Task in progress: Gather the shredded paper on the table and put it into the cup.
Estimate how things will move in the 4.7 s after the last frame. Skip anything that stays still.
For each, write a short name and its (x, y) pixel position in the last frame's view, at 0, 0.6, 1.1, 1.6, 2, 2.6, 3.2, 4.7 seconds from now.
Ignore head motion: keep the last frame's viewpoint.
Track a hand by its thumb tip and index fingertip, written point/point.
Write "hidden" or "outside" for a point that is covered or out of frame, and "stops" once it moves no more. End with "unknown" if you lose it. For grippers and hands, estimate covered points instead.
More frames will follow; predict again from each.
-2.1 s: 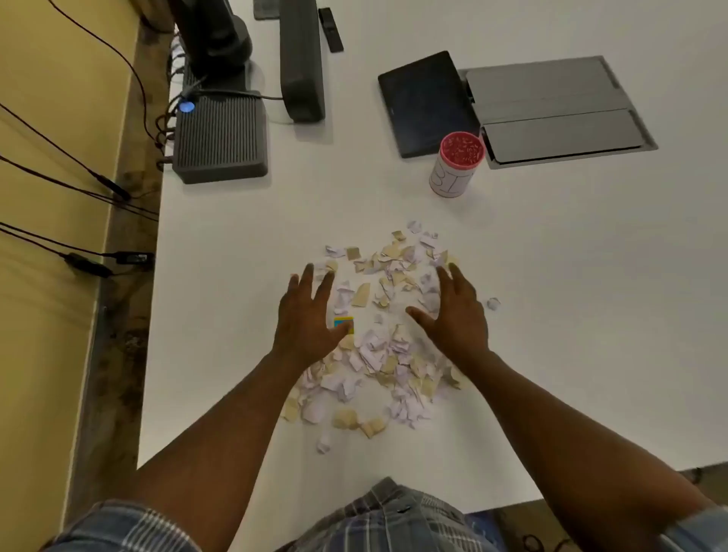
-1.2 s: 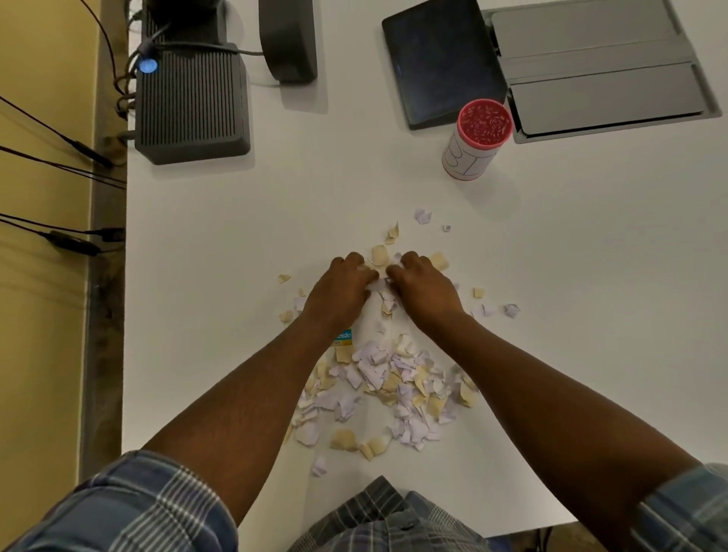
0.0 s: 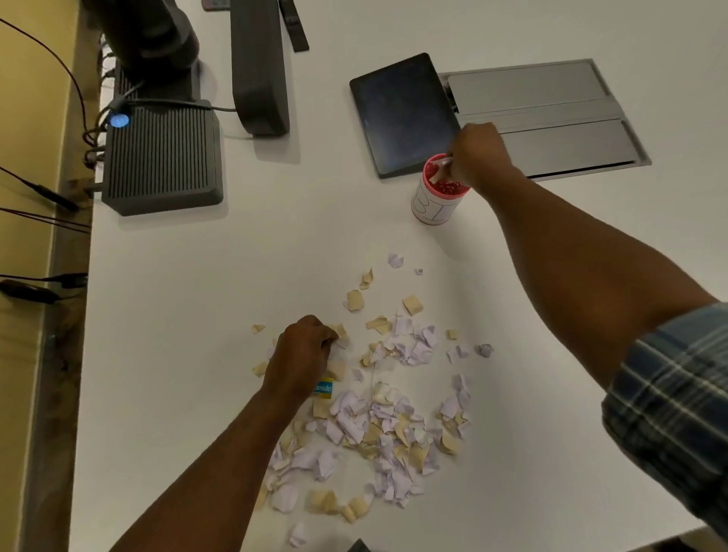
shredded white and yellow paper: (375, 410) (375, 410) (375, 410) (375, 410) (375, 410) (356, 443) (365, 439) (379, 433)
small teal and yellow paper label: (323, 389) (323, 389) (323, 389) (323, 389) (323, 389) (323, 389) (338, 409) (334, 348)
left hand: (330, 336)/(335, 335) (345, 317)/(348, 311) (438, 176)/(436, 174) (463, 182)/(462, 183) (450, 170)/(450, 159) (344, 411)/(331, 352) (349, 425)/(342, 378) (338, 350)/(336, 339)
right hand: (442, 171)/(460, 152) (445, 180)/(454, 161) (403, 324)/(416, 303) (398, 343)/(410, 312) (404, 340)/(416, 308) (349, 395)/(365, 335) (371, 412)/(395, 359) (459, 181)/(464, 179)

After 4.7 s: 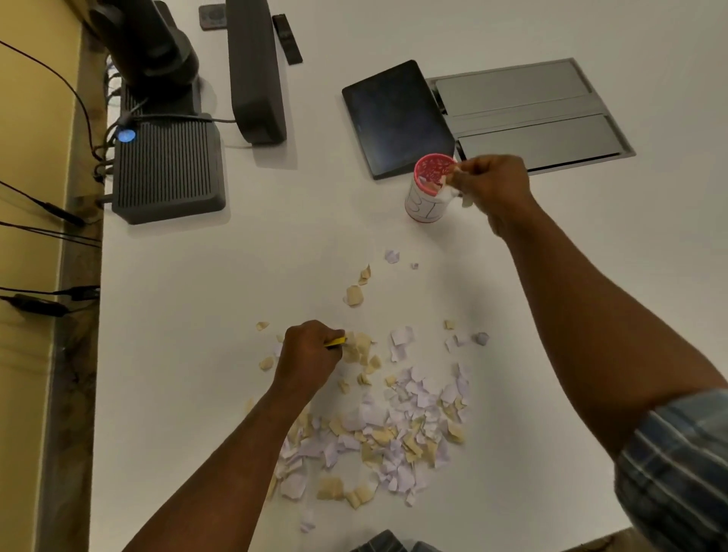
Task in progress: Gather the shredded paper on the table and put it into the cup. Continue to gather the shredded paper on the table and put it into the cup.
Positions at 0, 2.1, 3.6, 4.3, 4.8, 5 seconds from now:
shredded white and yellow paper: (381, 421) (381, 421) (365, 413) (362, 410) (373, 400) (373, 400)
small teal and yellow paper label: (336, 341) (445, 189) hidden (439, 192) stops
left hand: (339, 343)/(337, 333) (441, 181)/(441, 160) (355, 473)/(344, 408) (328, 383)/(328, 373) (334, 339)/(334, 331) (331, 339)/(333, 332)
right hand: (446, 177)/(451, 175) (406, 303)/(427, 270) (384, 457)/(374, 409) (406, 391)/(405, 385) (438, 241)/(443, 246) (445, 181)/(452, 180)

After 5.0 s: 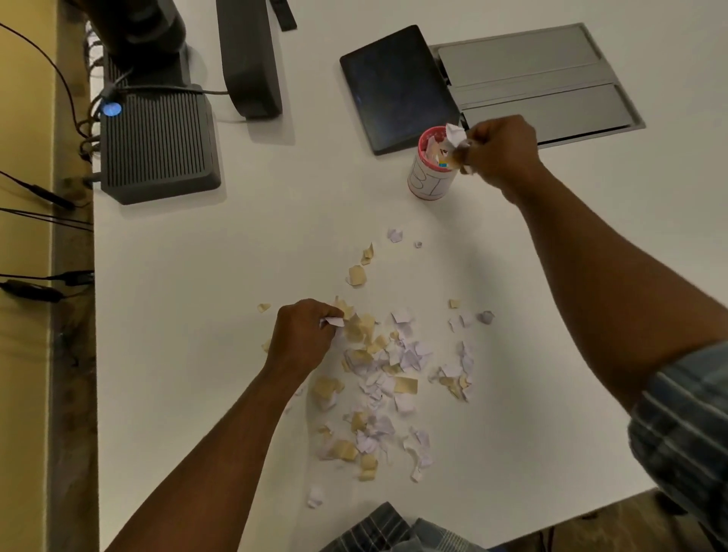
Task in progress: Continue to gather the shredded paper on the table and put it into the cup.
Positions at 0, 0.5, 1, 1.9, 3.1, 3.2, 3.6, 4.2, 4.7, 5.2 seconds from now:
shredded white and yellow paper: (379, 378) (379, 378) (379, 378) (379, 378) (379, 378) (379, 378) (379, 378) (368, 386) (370, 379) (367, 367)
left hand: (336, 318)/(337, 311) (330, 317)/(334, 311) (338, 313)/(341, 308) (448, 134)/(441, 127) unknown
right hand: (452, 153)/(459, 152) (437, 138)/(440, 141) (439, 156)/(436, 140) (398, 291)/(419, 259) (407, 288)/(420, 257) (412, 285)/(420, 257) (467, 318)/(491, 295) (403, 447)/(430, 379) (382, 424)/(416, 360) (386, 421)/(380, 406)

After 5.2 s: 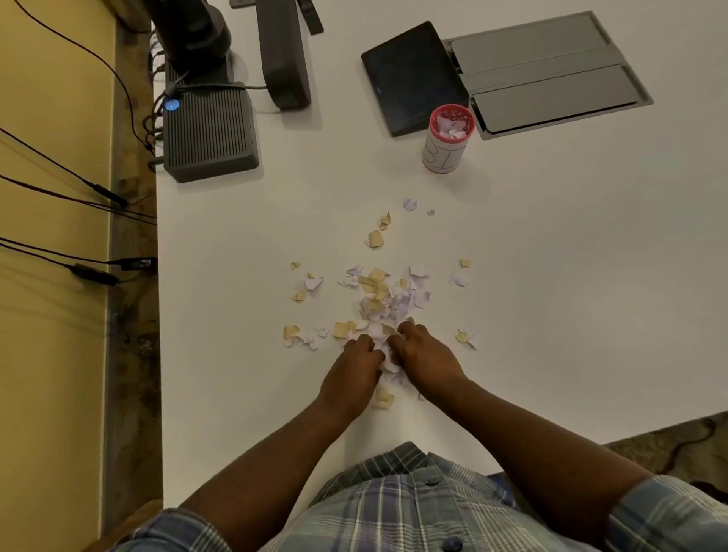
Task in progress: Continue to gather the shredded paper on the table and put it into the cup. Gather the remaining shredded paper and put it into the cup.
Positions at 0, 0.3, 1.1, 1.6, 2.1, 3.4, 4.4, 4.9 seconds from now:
shredded white and yellow paper: (384, 319) (385, 320) (386, 306) stops
left hand: (379, 361)/(381, 360) (374, 355)/(372, 331) (362, 335)/(369, 335) (353, 286)/(348, 281) (351, 290)/(348, 284) (363, 283)/(360, 277) (459, 116)/(450, 107) unknown
right hand: (400, 362)/(395, 349) (398, 359)/(389, 339) (402, 353)/(394, 348) (423, 255)/(427, 255) (443, 104)/(460, 103) (462, 136)/(460, 147) (438, 269)/(459, 233) (438, 268)/(461, 233)

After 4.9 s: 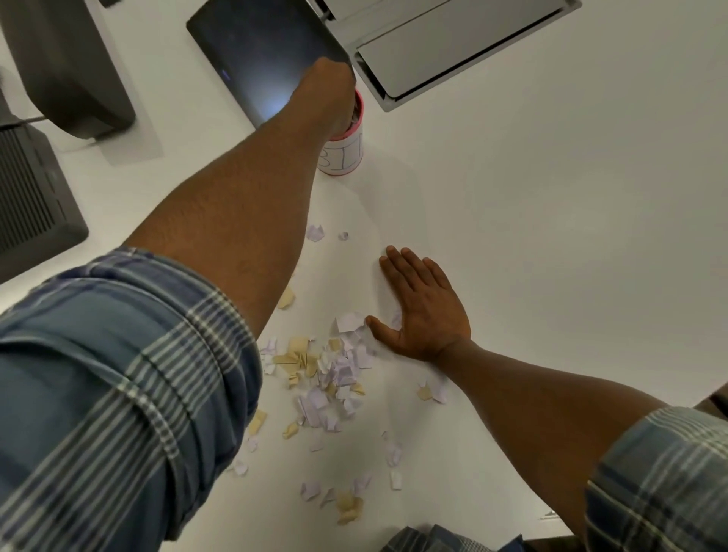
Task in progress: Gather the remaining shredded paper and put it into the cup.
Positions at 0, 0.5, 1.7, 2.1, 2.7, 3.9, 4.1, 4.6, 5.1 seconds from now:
right hand: (371, 313)/(388, 254) (369, 317)/(388, 256) (345, 551)/(361, 452) (362, 432)/(356, 406) (358, 389)/(378, 336) (378, 340)/(356, 338) (376, 288)/(352, 281) (325, 86)/(337, 76) (323, 98)/(331, 100)

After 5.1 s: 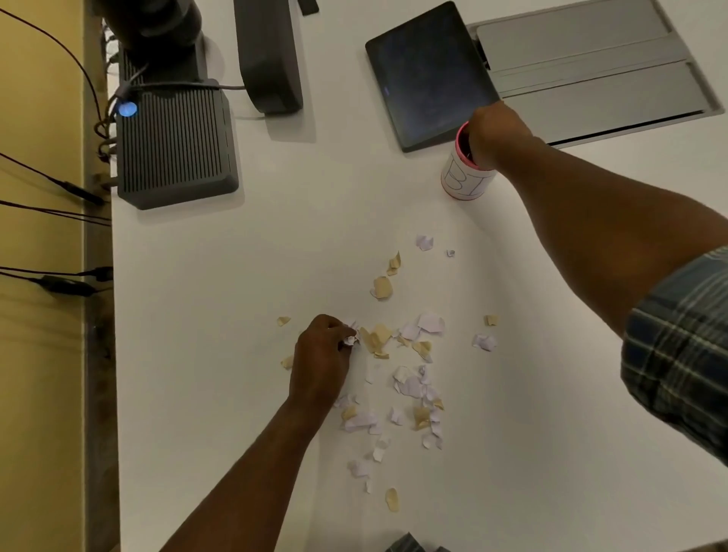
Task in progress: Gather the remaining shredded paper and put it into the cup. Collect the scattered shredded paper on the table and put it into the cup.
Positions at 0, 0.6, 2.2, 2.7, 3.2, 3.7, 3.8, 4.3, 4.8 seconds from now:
left hand: (348, 341)/(353, 335) (362, 321)/(359, 312) (499, 156)/(503, 139) (366, 298)/(351, 268) (335, 371)/(285, 320) (378, 403)/(349, 341) (374, 394)/(332, 331) (380, 382)/(333, 321) (374, 448)/(338, 379)
right hand: (478, 133)/(481, 137) (482, 187)/(492, 170) (451, 336)/(485, 293) (450, 339)/(485, 292) (409, 425)/(439, 354) (426, 324)/(460, 277) (425, 299)/(460, 255) (372, 311)/(367, 280) (417, 385)/(426, 344)

